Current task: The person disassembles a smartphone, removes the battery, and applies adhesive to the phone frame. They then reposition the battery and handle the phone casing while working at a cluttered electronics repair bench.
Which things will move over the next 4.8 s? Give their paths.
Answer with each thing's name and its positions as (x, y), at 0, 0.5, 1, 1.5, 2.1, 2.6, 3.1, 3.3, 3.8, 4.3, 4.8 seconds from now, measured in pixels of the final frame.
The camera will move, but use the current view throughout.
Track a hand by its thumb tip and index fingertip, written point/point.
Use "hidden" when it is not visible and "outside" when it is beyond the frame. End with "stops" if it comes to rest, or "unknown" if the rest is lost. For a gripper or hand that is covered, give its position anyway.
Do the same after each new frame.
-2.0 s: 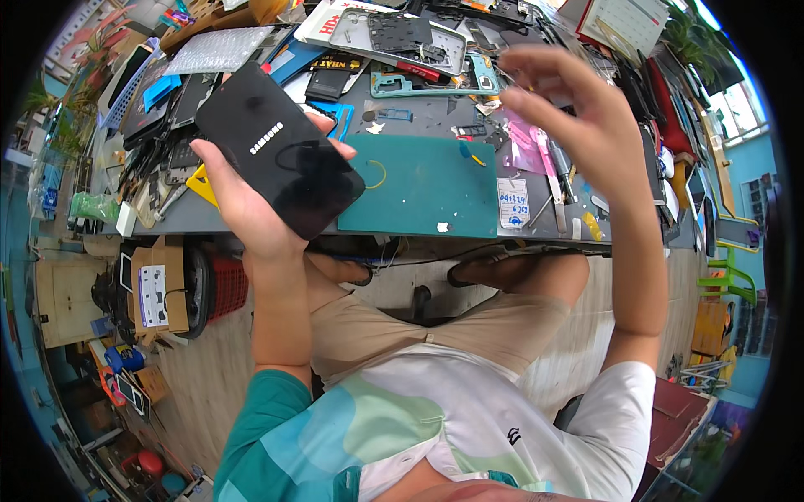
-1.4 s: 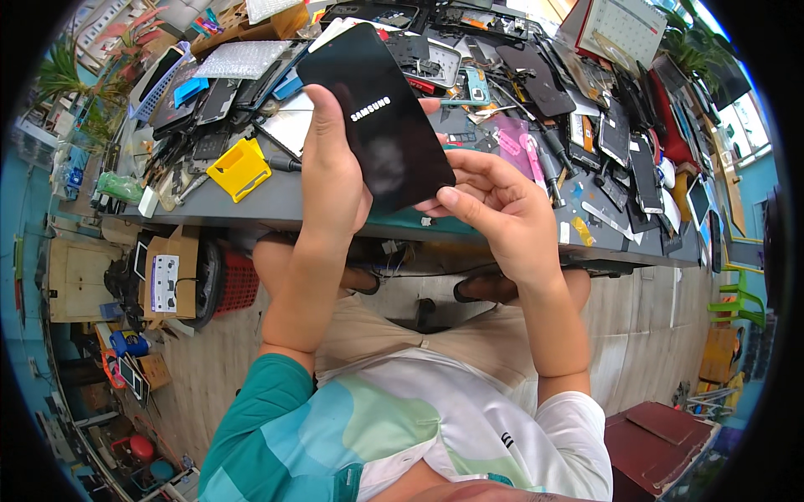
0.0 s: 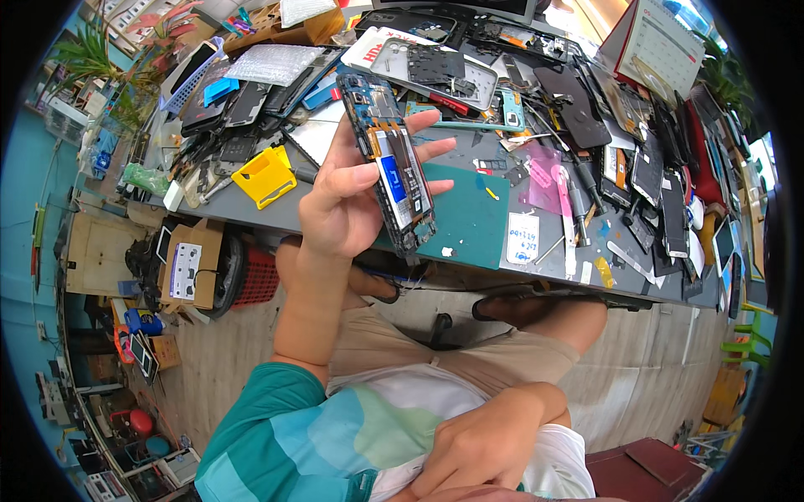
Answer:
phone frame with battery and circuit board: (387, 163) (386, 160) (390, 164) (393, 168) (390, 178) (430, 158) (433, 153) (424, 170) (401, 182) (407, 187) (416, 182)
small orange flex cable: (388, 125) (384, 124) (385, 129) (386, 135) (388, 141) hidden hidden hidden (393, 150) hidden hidden
right hand: outside outside/(424, 501) (435, 501)/(435, 489) (481, 219)/(474, 195) (435, 160)/(428, 141) (487, 145)/(485, 128) (498, 146)/(497, 129) (487, 150)/(485, 132) (413, 158)/(408, 136) (408, 161)/(415, 145) (421, 140)/(421, 135)

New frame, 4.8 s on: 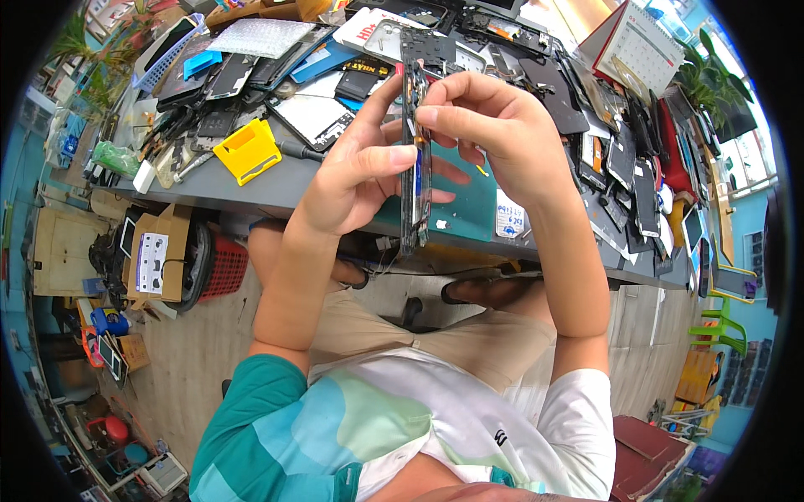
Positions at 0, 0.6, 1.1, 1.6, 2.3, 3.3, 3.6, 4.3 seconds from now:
phone frame with battery and circuit board: (416, 156) (408, 143) (391, 147) (394, 153) (400, 159) (405, 165) (403, 166) (408, 173)
small orange flex cable: hidden (444, 102) (477, 174) stops
left hand: (397, 151)/(417, 81) (399, 134)/(404, 72) (358, 128)/(412, 80) (363, 143)/(416, 82) (376, 151)/(429, 87) (385, 159)/(433, 86) (382, 157)/(428, 84) (387, 173)/(430, 89)
right hand: (428, 113)/(425, 110) (465, 86)/(463, 85) (487, 169)/(487, 162) (437, 138)/(432, 122) (433, 137)/(437, 125) (431, 135)/(435, 120) (435, 137)/(441, 124) (436, 144)/(443, 132)

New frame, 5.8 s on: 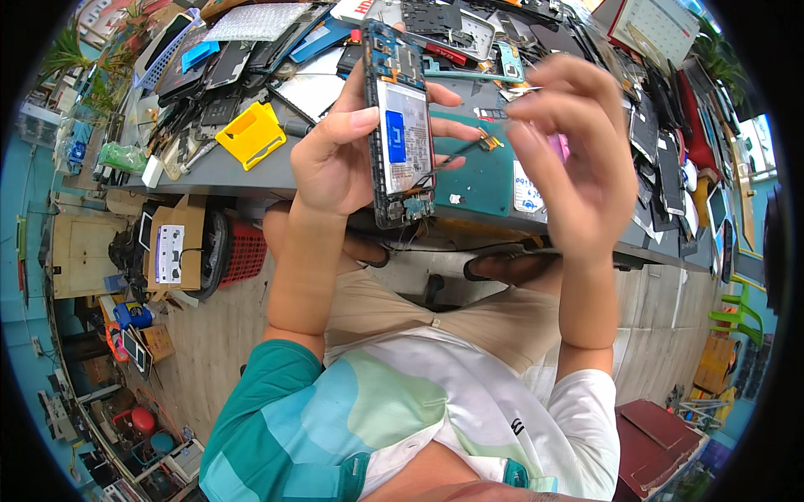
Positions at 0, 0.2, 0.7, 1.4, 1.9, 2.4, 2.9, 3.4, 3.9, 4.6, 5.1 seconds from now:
phone frame with battery and circuit board: (400, 125) (389, 120) (390, 117) (390, 113) (389, 110) (390, 108) (392, 108) (391, 107) (385, 106) (403, 94) (488, 97)
Samsung display panel: hidden hidden hidden hidden hidden hidden hidden hidden hidden (399, 98) (463, 104)
left hand: (368, 113)/(403, 39) (343, 95)/(414, 58) (348, 90)/(420, 63) (352, 92)/(404, 56) (356, 93)/(399, 50) (362, 96)/(396, 47) (373, 95)/(384, 41) (370, 95)/(390, 41) (355, 94)/(380, 46) (404, 101)/(358, 29) (491, 155)/(403, 20)
right hand: (516, 135)/(516, 109) (488, 199)/(491, 181) (449, 191)/(441, 173) (445, 195)/(424, 164) (445, 201)/(423, 169) (448, 171)/(449, 160) (453, 170)/(452, 159) (450, 169)/(451, 155) (438, 195)/(455, 159) (446, 194)/(459, 99) (478, 191)/(480, 62)

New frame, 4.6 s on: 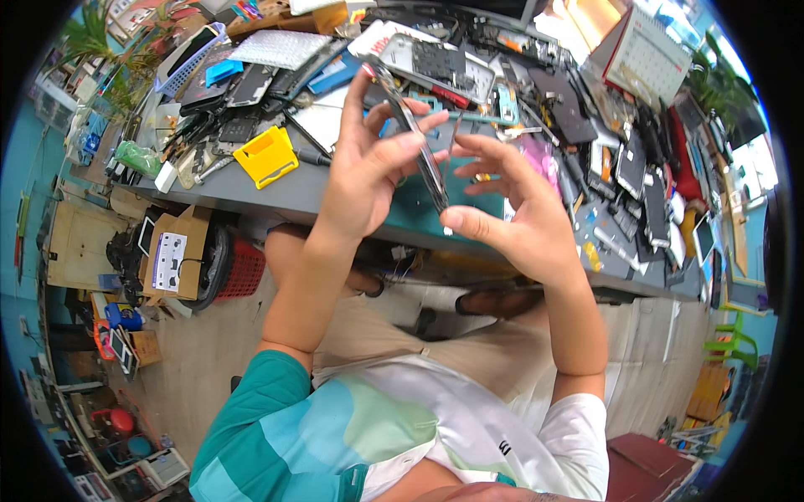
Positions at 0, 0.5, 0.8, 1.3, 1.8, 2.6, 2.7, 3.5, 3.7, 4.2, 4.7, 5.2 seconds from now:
phone frame with battery and circuit board: (411, 132) (486, 138) (472, 140) (478, 143) (471, 148) (471, 152) (472, 154) (428, 141) (419, 145) (407, 147) (401, 145) (391, 136)
Samsung display panel: (407, 136) (463, 144) (451, 146) (455, 151) (441, 154) (419, 162) (419, 164) (377, 155) (370, 165) (370, 178) (364, 180) (353, 170)
left hand: (412, 138)/(376, 68) (485, 190)/(417, 65) (470, 196)/(399, 89) (474, 197)/(404, 98) (461, 195)/(391, 99) (454, 190)/(387, 101) (453, 190)/(384, 96) (428, 186)/(388, 101) (415, 187)/(383, 109) (392, 185)/(368, 91) (366, 169)/(354, 88) (332, 145)/(342, 84)
right hand: (443, 224)/(460, 139) (472, 223)/(482, 106) (471, 229)/(479, 106) (473, 229)/(478, 108) (470, 235)/(471, 107) (474, 237)/(474, 113) (474, 237)/(475, 113) (457, 219)/(493, 93) (451, 220)/(495, 92) (440, 222)/(496, 88) (426, 222)/(505, 83) (437, 229)/(501, 97)

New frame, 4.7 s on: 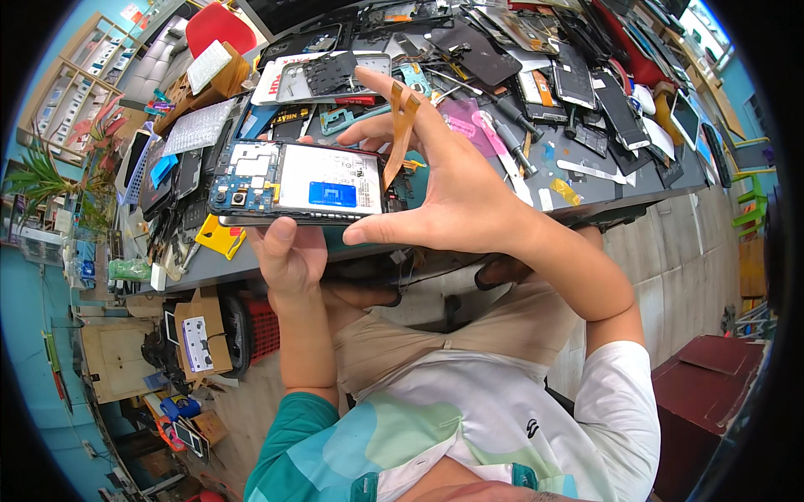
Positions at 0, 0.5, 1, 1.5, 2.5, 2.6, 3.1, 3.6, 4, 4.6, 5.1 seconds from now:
phone frame with battery and circuit board: (304, 181) (295, 176) (303, 174) (292, 138) (339, 133) (334, 152) (328, 201) (350, 196) (313, 212) stops
Samsung display panel: (295, 222) (287, 216) (303, 215) (310, 198) (279, 202) (271, 211) (264, 240) (276, 244) (320, 251) (364, 282) (369, 285)
left hand: (284, 216)/(259, 143) (249, 208)/(250, 143) (273, 209)/(253, 139) (275, 217)/(261, 161) (212, 198)/(252, 139) (208, 203)/(245, 145) (200, 234)/(252, 175) (209, 232)/(272, 177) (246, 228)/(319, 169) (318, 256)/(401, 231) (325, 266)/(403, 232)
right hand: (357, 239)/(367, 71) (371, 241)/(375, 86) (373, 226)/(382, 75) (374, 199)/(413, 39) (456, 116)/(423, 128) (452, 116)/(417, 145) (418, 138)/(393, 188) (428, 162)/(426, 167) (409, 172)/(402, 153) (377, 214)/(365, 200) (389, 233)/(376, 213)

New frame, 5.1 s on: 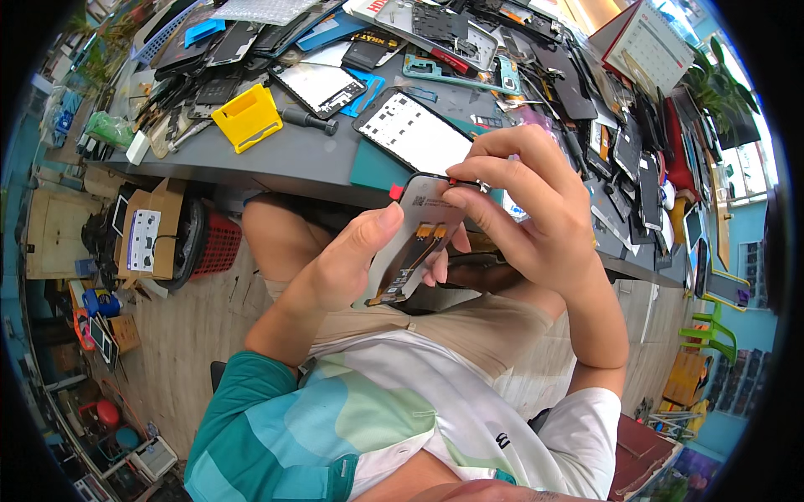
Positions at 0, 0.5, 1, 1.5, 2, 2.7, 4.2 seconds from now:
Samsung display panel: (416, 238) (417, 243) (429, 236) (428, 242) (417, 256) (412, 258) outside
left hand: (383, 200)/(455, 201) (396, 206)/(459, 229) (414, 227)/(449, 237) (410, 227)/(453, 242) (397, 209)/(463, 224) (400, 204)/(470, 224) outside
right hand: (460, 196)/(469, 172) (478, 195)/(478, 176) (482, 193)/(480, 180) (487, 202)/(486, 187) (495, 243)/(490, 202) (487, 200)/(492, 201) (630, 203)/(637, 193)

